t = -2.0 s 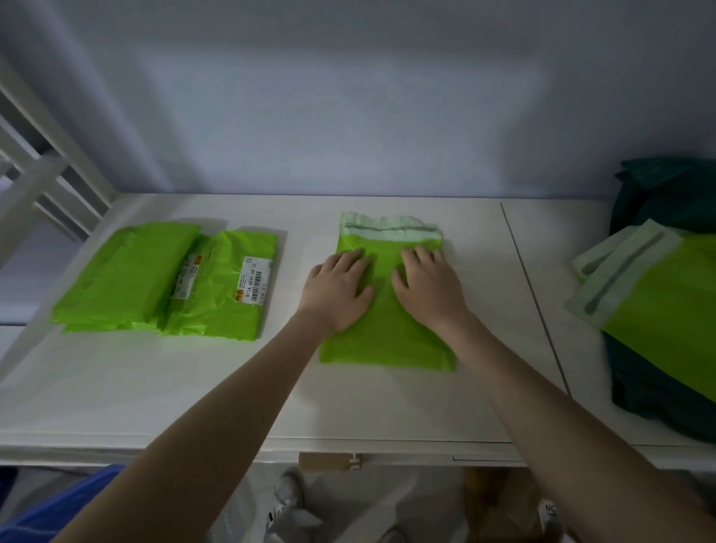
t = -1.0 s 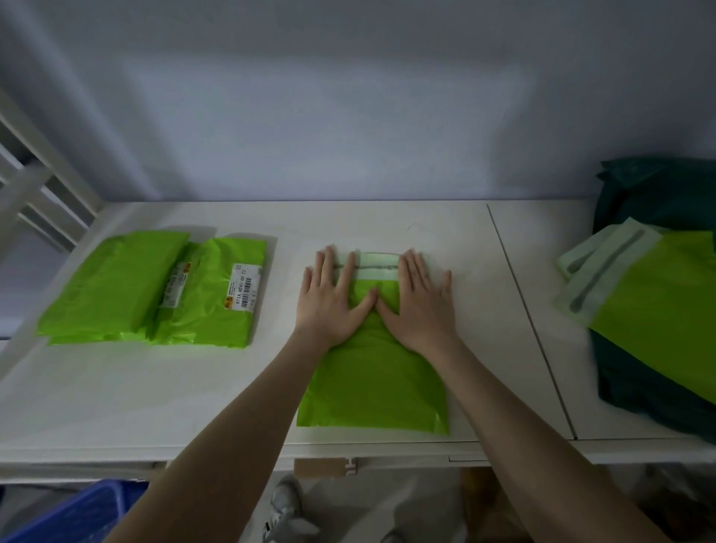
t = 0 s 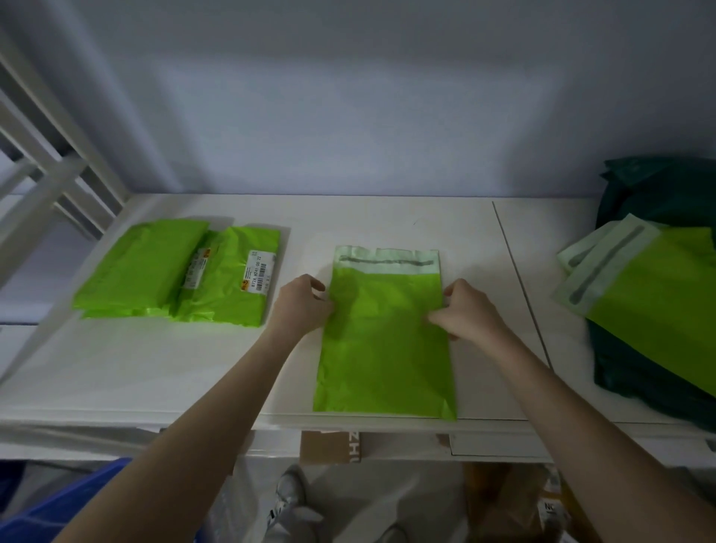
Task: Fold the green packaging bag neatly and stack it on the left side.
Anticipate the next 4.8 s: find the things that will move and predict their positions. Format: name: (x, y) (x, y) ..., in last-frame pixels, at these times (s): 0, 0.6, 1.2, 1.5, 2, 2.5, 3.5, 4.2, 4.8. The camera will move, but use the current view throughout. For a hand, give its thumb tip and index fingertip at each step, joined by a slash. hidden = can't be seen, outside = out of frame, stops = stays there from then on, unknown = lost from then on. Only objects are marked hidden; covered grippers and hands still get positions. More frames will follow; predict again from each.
lime green mailer bag: (385, 329) (389, 284) (388, 290) stops
left hand: (325, 302)/(321, 288) (335, 257)/(351, 255) (353, 270)/(349, 248) (344, 265)/(347, 260) (344, 282)/(351, 274) (343, 285)/(347, 272) (375, 284)/(372, 260) (376, 286)/(373, 259) (374, 284)/(370, 253)
right hand: (427, 319)/(445, 299) (449, 260)/(433, 263) (412, 261)/(428, 250) (416, 277)/(429, 253) (419, 290)/(428, 267) (420, 291)/(426, 275) (379, 286)/(380, 278) (383, 286)/(394, 255) (380, 286)/(396, 249)

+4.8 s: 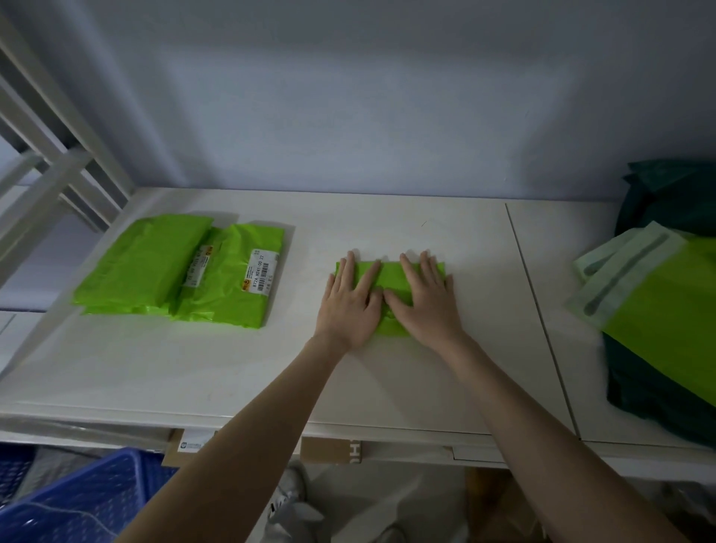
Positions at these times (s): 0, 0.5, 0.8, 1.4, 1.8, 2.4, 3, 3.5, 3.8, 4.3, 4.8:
lime green mailer bag: (390, 297) (395, 295) (399, 277) (401, 265) (400, 267) (397, 268) (396, 267) (395, 299) (382, 299) (302, 257) (247, 264)
left hand: (378, 288)/(376, 255) (333, 320)/(349, 303) (341, 334)/(346, 292) (356, 322)/(357, 289) (358, 322)/(354, 288) (389, 311)/(391, 277) (389, 307)/(389, 277) (386, 310)/(367, 292) (354, 301)/(337, 271) (253, 265)/(254, 228) (197, 259)/(193, 225)
right hand: (384, 290)/(402, 252) (372, 325)/(373, 310) (364, 338)/(365, 313) (366, 323)/(373, 306) (381, 318)/(389, 299) (418, 311)/(425, 303) (439, 315)/(452, 313) (443, 289)/(455, 263) (414, 307)/(421, 274) (312, 273)/(330, 238) (228, 281)/(272, 249)

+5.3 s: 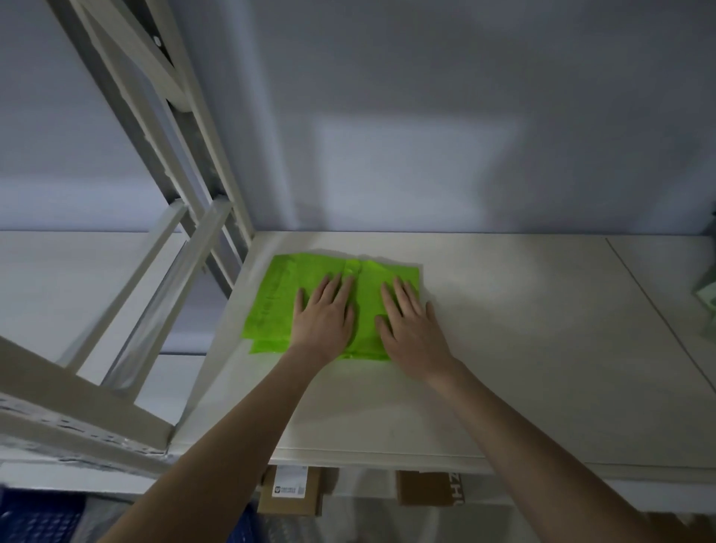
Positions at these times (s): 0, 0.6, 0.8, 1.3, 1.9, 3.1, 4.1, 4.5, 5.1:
lime green mailer bag: outside outside outside outside outside outside (689, 245) (587, 234) (463, 293)
left hand: (350, 301)/(347, 270) (355, 291)/(344, 259) (382, 279)/(372, 240) (567, 263)/(559, 219) outside outside outside outside (523, 299)/(496, 290)
right hand: (376, 313)/(384, 281) (382, 302)/(386, 270) (415, 287)/(420, 254) (648, 265)/(652, 231) outside outside outside outside (582, 299)/(586, 298)

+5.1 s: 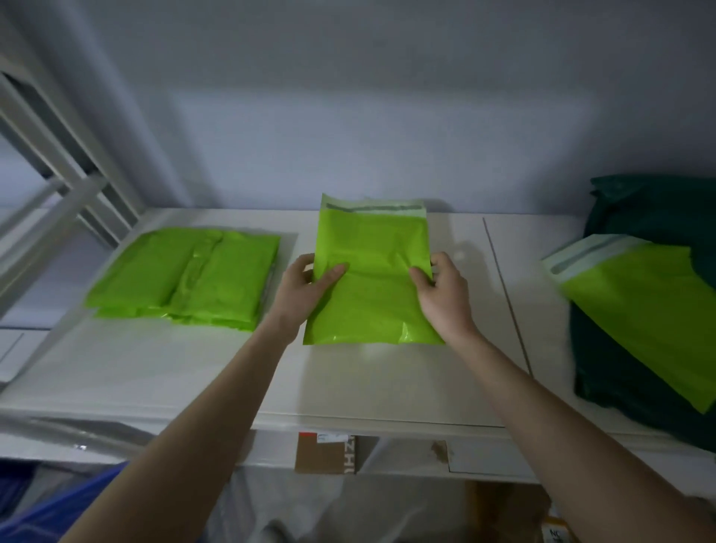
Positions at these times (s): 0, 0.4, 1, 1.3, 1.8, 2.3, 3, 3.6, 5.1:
lime green mailer bag: (373, 272) (369, 295) (369, 295) (369, 293) (370, 293) (371, 293) (379, 318) stops
left hand: (344, 268)/(332, 261) (328, 292)/(320, 272) (367, 307)/(367, 293) (365, 309)/(365, 284) (366, 310)/(367, 283) (361, 310)/(355, 278) (360, 290)/(355, 272) (372, 298)/(374, 267) (333, 300)/(323, 283)
right hand: (411, 270)/(420, 269) (412, 290)/(427, 281) (371, 317)/(375, 309) (370, 316)/(374, 293) (370, 320)/(376, 305) (372, 320)/(379, 299) (393, 306)/(403, 298) (379, 301)/(392, 267) (428, 311)/(440, 278)

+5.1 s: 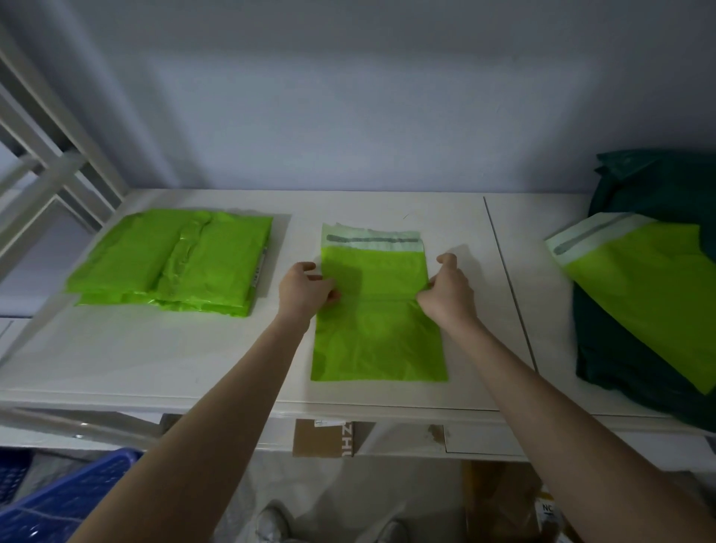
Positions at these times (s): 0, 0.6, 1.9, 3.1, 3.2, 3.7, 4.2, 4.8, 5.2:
lime green mailer bag: (376, 302) (376, 288) (367, 309) (386, 285) stops
left hand: (328, 284)/(317, 266) (336, 272)/(338, 265) (321, 255)/(299, 244) (338, 276)/(332, 280) (337, 276)/(331, 279) (335, 281)/(323, 271) (337, 281)/(334, 269) (329, 287)/(338, 272) (342, 297)/(382, 263)
right hand: (427, 295)/(438, 260) (422, 272)/(421, 263) (397, 283)/(412, 259) (416, 284)/(433, 259) (415, 286)/(435, 260) (412, 291)/(437, 261) (417, 290)/(421, 276) (418, 299)/(421, 282) (421, 298)/(418, 264)

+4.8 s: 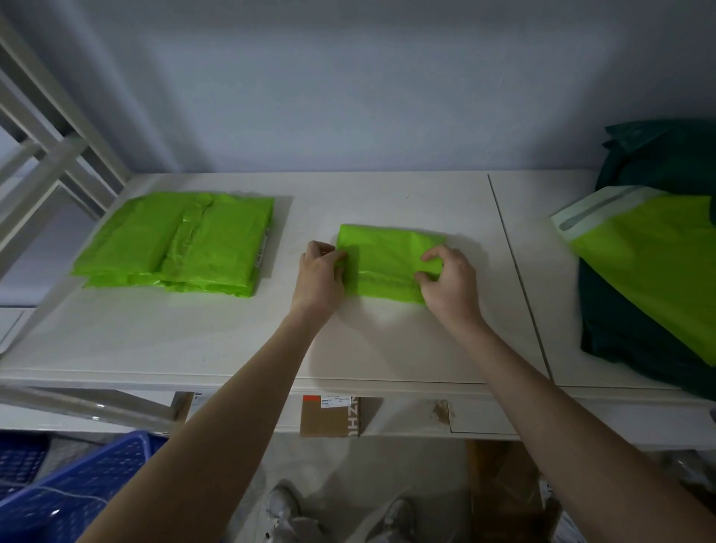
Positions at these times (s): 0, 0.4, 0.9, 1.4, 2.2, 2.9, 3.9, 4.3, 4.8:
lime green mailer bag: (389, 263) (388, 265) (391, 269) (389, 268) (388, 269) (395, 262) (405, 235) stops
left hand: (332, 267)/(341, 252) (345, 276)/(385, 241) (392, 270)/(382, 245) (396, 263)/(387, 236) (389, 258)/(367, 236) (389, 254)/(352, 222) (363, 273)/(364, 245) (361, 280)/(359, 271) (372, 270)/(371, 245)
right hand: (422, 278)/(424, 261) (425, 276)/(422, 243) (415, 262)/(420, 229) (396, 245)/(389, 231) (389, 251)/(395, 244) (406, 258)/(409, 247) (373, 270)/(376, 262) (370, 268)/(376, 265) (379, 266)/(384, 256)

